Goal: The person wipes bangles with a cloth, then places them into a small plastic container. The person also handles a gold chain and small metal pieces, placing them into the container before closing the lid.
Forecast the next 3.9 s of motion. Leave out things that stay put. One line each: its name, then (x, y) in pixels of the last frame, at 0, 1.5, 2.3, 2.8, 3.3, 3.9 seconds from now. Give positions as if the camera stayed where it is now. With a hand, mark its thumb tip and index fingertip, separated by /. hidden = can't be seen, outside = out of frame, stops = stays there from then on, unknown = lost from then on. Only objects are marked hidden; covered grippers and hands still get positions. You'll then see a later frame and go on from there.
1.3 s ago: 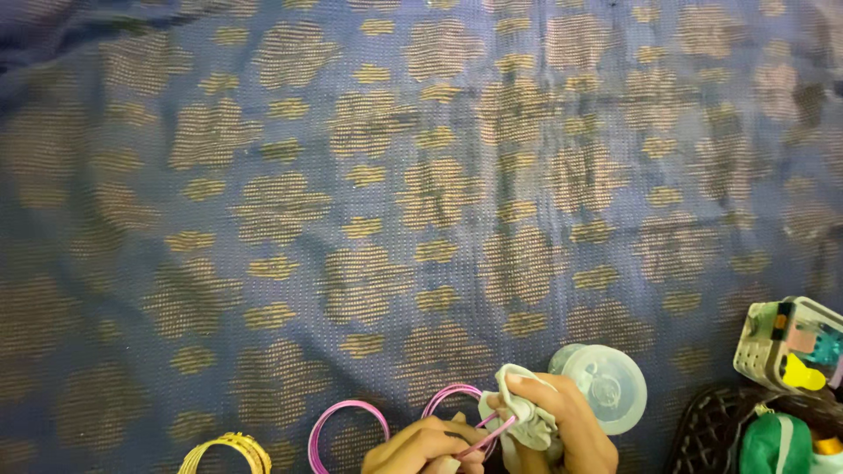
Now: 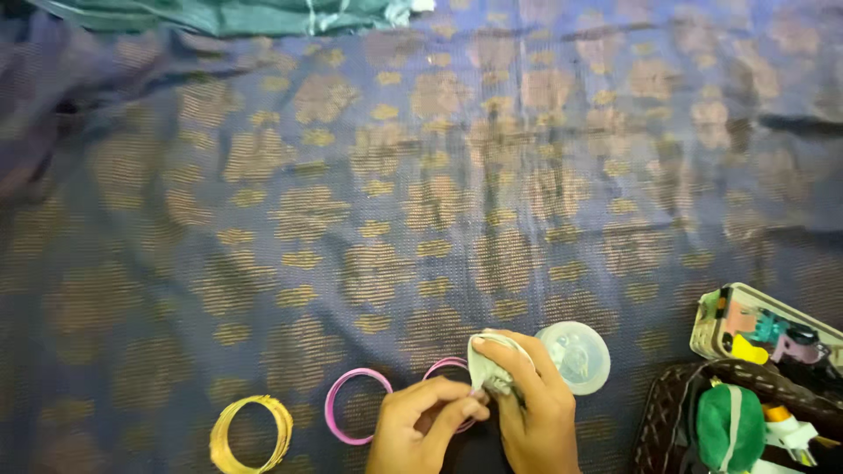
grey-green cloth: (493, 366) outside outside outside outside outside
thin pink bangle: (474, 402) outside outside (449, 341) (471, 356) (465, 362)
left hand: (469, 405)/(477, 398) outside outside (455, 353)/(447, 350) (493, 378)/(459, 369) (493, 451)/(504, 434)
right hand: (496, 380)/(482, 343) outside outside/(693, 467) outside outside outside

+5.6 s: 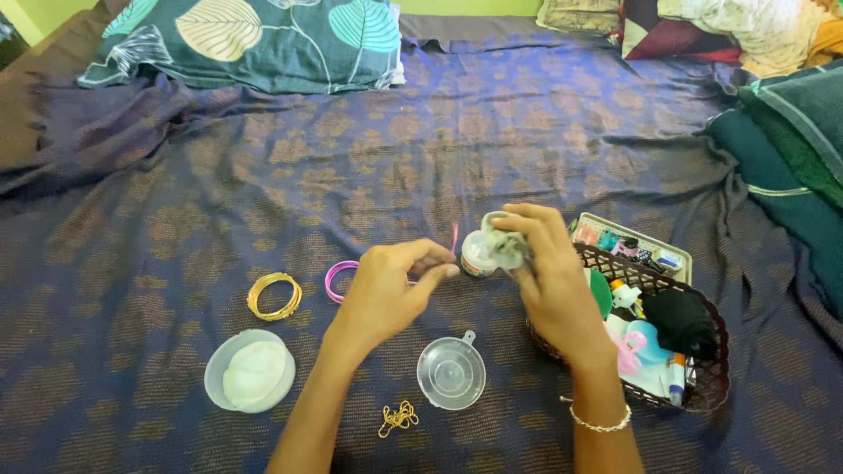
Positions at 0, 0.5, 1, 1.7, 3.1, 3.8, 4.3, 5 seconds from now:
grey-green cloth: (504, 242) (482, 255) (496, 254) (492, 263) (491, 267) (489, 265) (490, 258) (479, 268)
thin pink bangle: (453, 245) (466, 271) (492, 282) (504, 290) (487, 299) (483, 290) (472, 284) (474, 295)
left hand: (455, 268)/(450, 258) (462, 275)/(469, 265) (481, 299)/(484, 295) (489, 321)/(494, 315) (482, 304)/(480, 316) (482, 301)/(477, 306) (478, 303)/(482, 309) (471, 295)/(465, 327)
right hand: (508, 262)/(499, 222) (494, 264)/(479, 234) (500, 263)/(492, 239) (476, 276)/(483, 238) (492, 273)/(491, 246) (486, 269)/(492, 241) (474, 266)/(486, 236) (472, 275)/(474, 250)

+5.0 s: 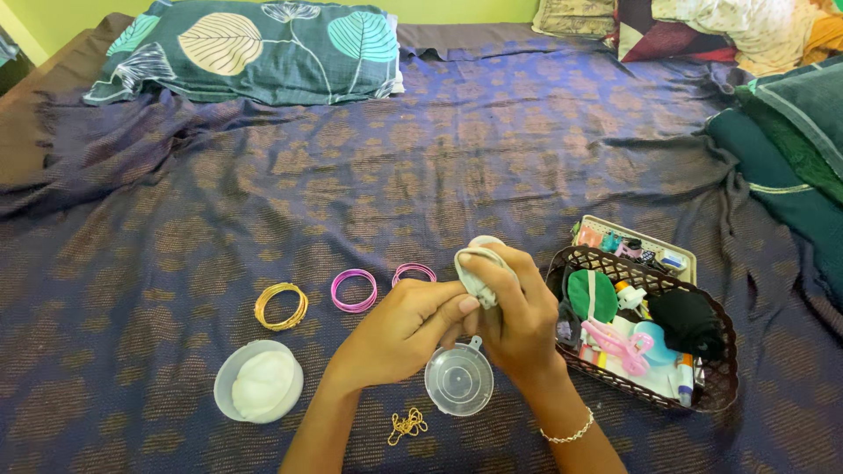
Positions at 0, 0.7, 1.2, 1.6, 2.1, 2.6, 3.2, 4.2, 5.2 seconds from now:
grey-green cloth: (478, 274) (489, 266) (477, 276) (488, 279) (489, 278) (479, 265) (490, 278) (488, 292) (491, 282)
thin pink bangle: (474, 300) (486, 286) (479, 305) (480, 297) (477, 300) (482, 286) (477, 304) (484, 322) (484, 308)
left hand: (471, 301)/(466, 333) (476, 308)/(472, 330) (473, 307)/(488, 329) (480, 322)/(481, 345) (478, 320)/(476, 349) (475, 325)/(484, 341) (477, 327)/(495, 348) (481, 328)/(482, 359) (488, 351)/(495, 361)

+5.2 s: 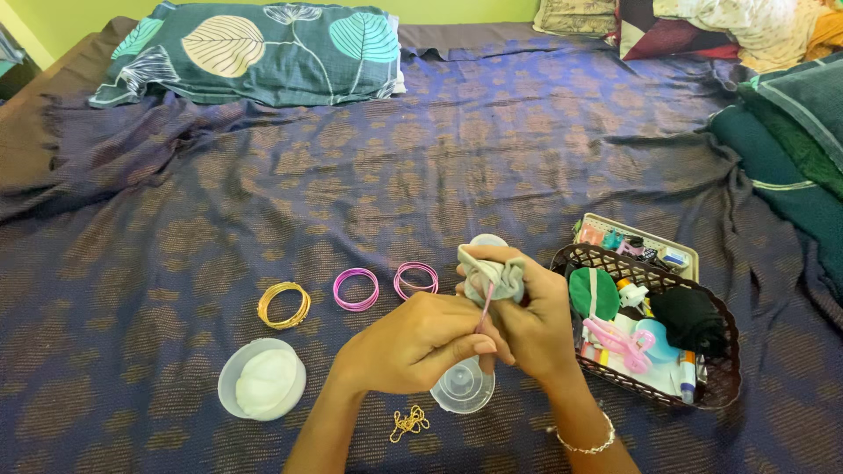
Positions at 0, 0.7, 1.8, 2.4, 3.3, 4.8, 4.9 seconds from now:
grey-green cloth: (493, 278) (482, 282) (479, 308) (515, 319) stops
round plastic container with white padding: (262, 379) (262, 379) (262, 379) (262, 379) (262, 379) (305, 383) (337, 380)
thin pink bangle: (486, 304) (480, 302) (408, 255) (450, 293) (421, 276) (385, 302) (378, 308)
left hand: (489, 346)/(497, 357) (487, 362)/(488, 360) (435, 279)/(417, 284) (438, 304)/(418, 337) (261, 258)/(288, 250) (318, 433)/(284, 349) (343, 436)/(321, 349)
right hand: (481, 288)/(471, 251) (475, 283)/(459, 268) (481, 325)/(489, 298) (459, 296)/(449, 286) (413, 303)/(416, 293) (405, 328)/(397, 314) (404, 334)/(396, 321)

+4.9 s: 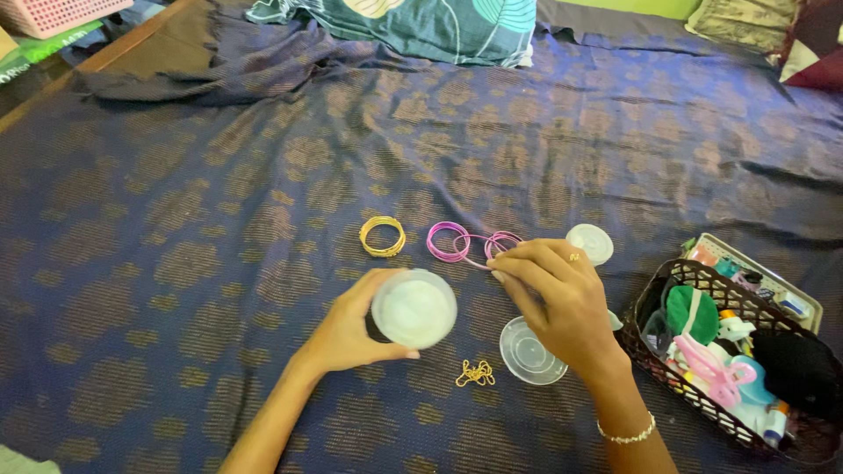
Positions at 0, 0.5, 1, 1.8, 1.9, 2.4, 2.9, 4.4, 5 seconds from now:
round plastic container with white padding: (414, 309) (442, 314) (441, 314) (446, 313) (447, 312) (449, 311) (443, 311) (452, 314) (452, 313)
thin pink bangle: (474, 252) (460, 300) (446, 323) (449, 322) (449, 322) (449, 322) hidden hidden hidden
thin pink bangle: hidden hidden hidden (508, 233) (510, 234) (491, 242) (447, 316) (453, 334) (453, 334)
left hand: (412, 357)/(407, 277) (421, 363)/(453, 292) (426, 367)/(459, 295) stops
right hand: (500, 278)/(496, 263) (482, 322)/(473, 305) (462, 351)/(452, 341) (514, 245)/(518, 232) (513, 246)/(516, 234) (505, 276)/(497, 258) (460, 342)/(451, 327) (503, 256)/(514, 246) (510, 251)/(516, 248)

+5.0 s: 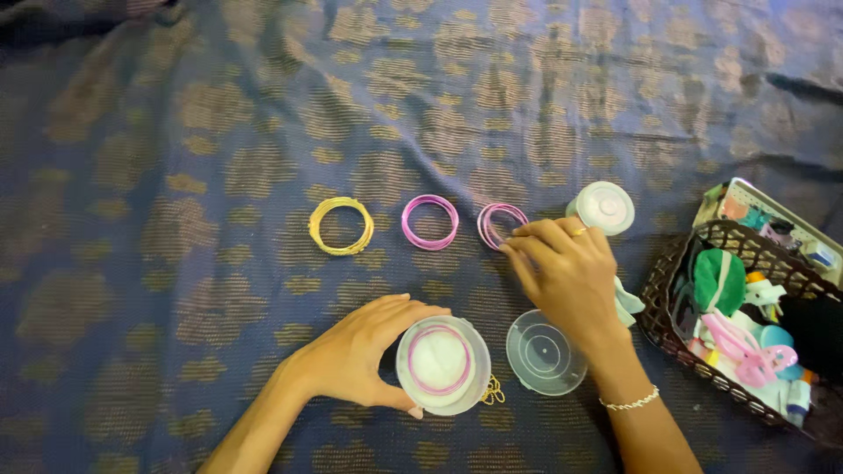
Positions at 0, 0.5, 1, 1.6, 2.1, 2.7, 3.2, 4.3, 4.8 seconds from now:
thin pink bangle: (503, 228) (477, 293) (435, 368) (438, 360) (436, 363) (436, 363) (436, 363) (436, 363) hidden
thin pink bangle: hidden (501, 235) (501, 235) (501, 235) (501, 235) (505, 231) (508, 232) (467, 320) (436, 366)
right hand: (506, 250)/(514, 247) (489, 341)/(488, 330) (458, 409)/(458, 396) (451, 410)/(447, 396) (500, 294)/(504, 271) (506, 264)/(508, 250) (513, 255)/(517, 246) (484, 383)/(483, 367) (456, 406)/(451, 393)

